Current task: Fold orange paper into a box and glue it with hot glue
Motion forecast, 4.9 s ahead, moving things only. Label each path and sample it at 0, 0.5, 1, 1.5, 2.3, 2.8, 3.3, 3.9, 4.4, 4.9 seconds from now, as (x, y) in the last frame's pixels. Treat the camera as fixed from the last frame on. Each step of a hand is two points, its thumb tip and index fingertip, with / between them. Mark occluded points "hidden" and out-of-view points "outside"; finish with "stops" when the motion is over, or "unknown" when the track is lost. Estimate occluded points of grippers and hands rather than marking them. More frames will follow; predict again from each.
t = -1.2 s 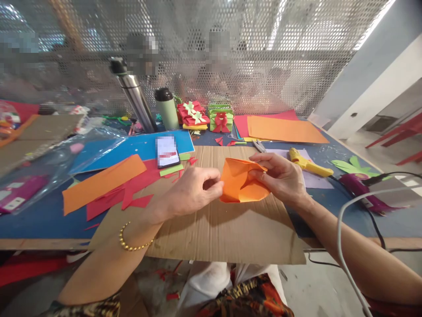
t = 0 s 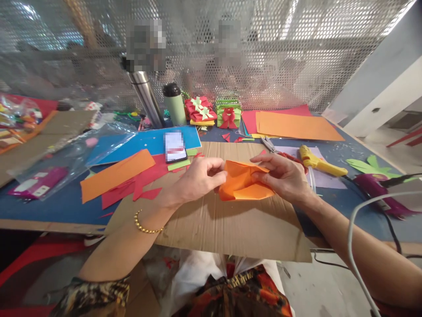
orange folded paper box: (244, 181) (243, 181) (242, 184) (239, 191) (238, 196) (234, 198) (232, 187) (237, 185) (235, 189) (237, 194)
left hand: (227, 176)/(222, 182) (233, 179)/(226, 183) (235, 171)/(234, 161) (225, 187)/(240, 166) (231, 185)/(235, 183) (241, 188)/(240, 187) (238, 174)/(231, 170) (240, 167)/(234, 166) (242, 170)/(235, 171) (246, 176)/(239, 177)
right hand: (252, 173)/(249, 162) (251, 174)/(249, 164) (248, 177)/(245, 166) (245, 185)/(239, 173) (241, 190)/(236, 178) (239, 193)/(233, 181) (254, 182)/(244, 187) (248, 190)/(246, 193) (245, 184)/(246, 191) (247, 184)/(251, 192)

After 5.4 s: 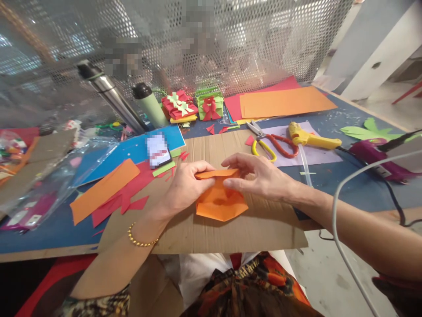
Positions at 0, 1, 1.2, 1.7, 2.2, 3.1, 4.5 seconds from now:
orange folded paper box: (220, 195) (225, 180) (226, 177) (224, 181) (221, 182) (226, 186) (224, 172)
left hand: (215, 181)/(218, 180) (221, 168)/(222, 169) (224, 167)/(222, 168) (224, 171)/(221, 172) (216, 179)/(217, 174) (221, 179)/(215, 184) (220, 173)/(218, 173)
right hand: (223, 181)/(223, 171) (229, 172)/(240, 172) (231, 170)/(242, 168) (224, 171)/(236, 172) (225, 171)/(235, 173) (225, 178)/(241, 181) (227, 162)/(237, 167)

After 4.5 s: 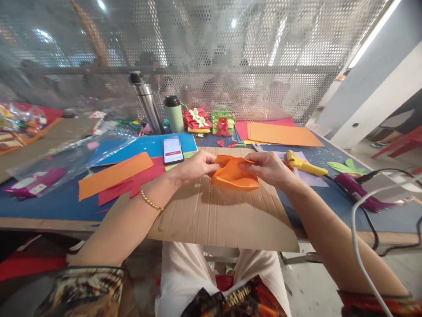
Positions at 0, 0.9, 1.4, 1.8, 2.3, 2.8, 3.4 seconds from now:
orange folded paper box: (234, 173) (234, 173) (227, 163) stops
left hand: (231, 172)/(229, 173) (231, 170)/(225, 173) (227, 160)/(222, 164) (229, 159)/(225, 162) (229, 163)/(224, 165) (229, 162)/(226, 164) (229, 166)/(224, 166)
right hand: (238, 165)/(244, 172) (256, 133)/(255, 155) (256, 140)/(261, 151) (260, 139)/(264, 151) (258, 140)/(259, 147) (259, 139)/(259, 148) (257, 139)/(259, 152)

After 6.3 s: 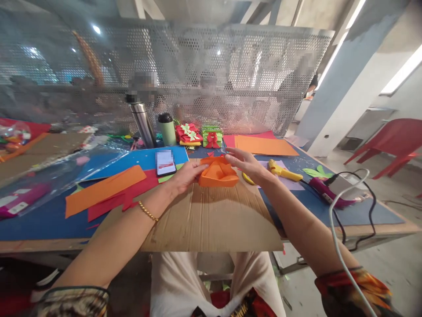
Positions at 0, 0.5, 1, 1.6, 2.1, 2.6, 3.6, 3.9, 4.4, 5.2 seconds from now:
orange folded paper box: (218, 173) (220, 177) (220, 181) (223, 187) (225, 189) (225, 191) (221, 183) (221, 185) (219, 191) (222, 184)
left hand: (214, 165)/(213, 170) (216, 171)/(216, 172) (216, 175)/(218, 175) (221, 180)/(221, 179) unknown
right hand: (223, 155)/(221, 149) (222, 170)/(220, 161) unknown

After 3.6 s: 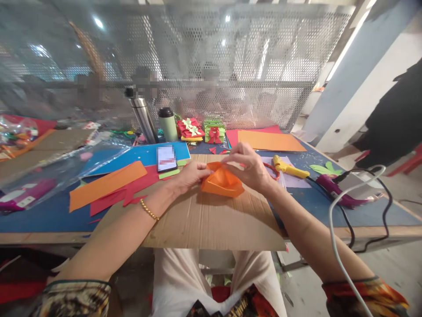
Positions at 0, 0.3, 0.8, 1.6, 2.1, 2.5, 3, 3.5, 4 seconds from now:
orange folded paper box: (222, 180) (221, 183) (219, 189) (223, 181) (224, 171) (226, 177) (225, 182) (223, 184) (223, 185)
right hand: (223, 165)/(219, 164) (217, 173)/(215, 174) (217, 174)/(217, 175) (236, 152)/(234, 152) (228, 161)/(225, 157) (227, 171)/(227, 166) (227, 174)/(226, 172) stops

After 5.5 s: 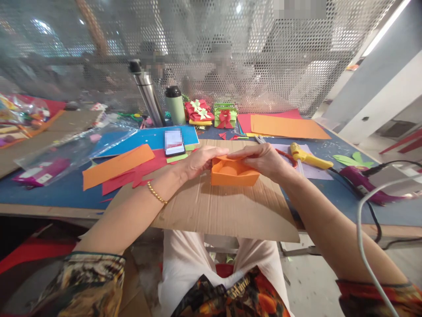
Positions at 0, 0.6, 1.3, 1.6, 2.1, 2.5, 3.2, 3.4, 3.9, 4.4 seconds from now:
orange folded paper box: (234, 172) (233, 175) (228, 175) (227, 174) (231, 170) (234, 157) (235, 155) (235, 155) (238, 152) (237, 153)
left hand: (231, 156)/(227, 161) (230, 161)/(225, 166) (227, 161)/(227, 164) (226, 159)/(225, 163) (232, 149)/(228, 158) (222, 155)/(229, 152) (222, 153)/(223, 156) (225, 149)/(224, 153) (233, 156)/(229, 146) (231, 152)/(224, 148)
right hand: (241, 163)/(229, 160) (240, 165)/(232, 167) (230, 160)/(243, 168) (233, 152)/(245, 166) (236, 166)/(238, 167) (240, 154)/(240, 153) (241, 152)/(241, 153) (242, 152)/(242, 153) stops

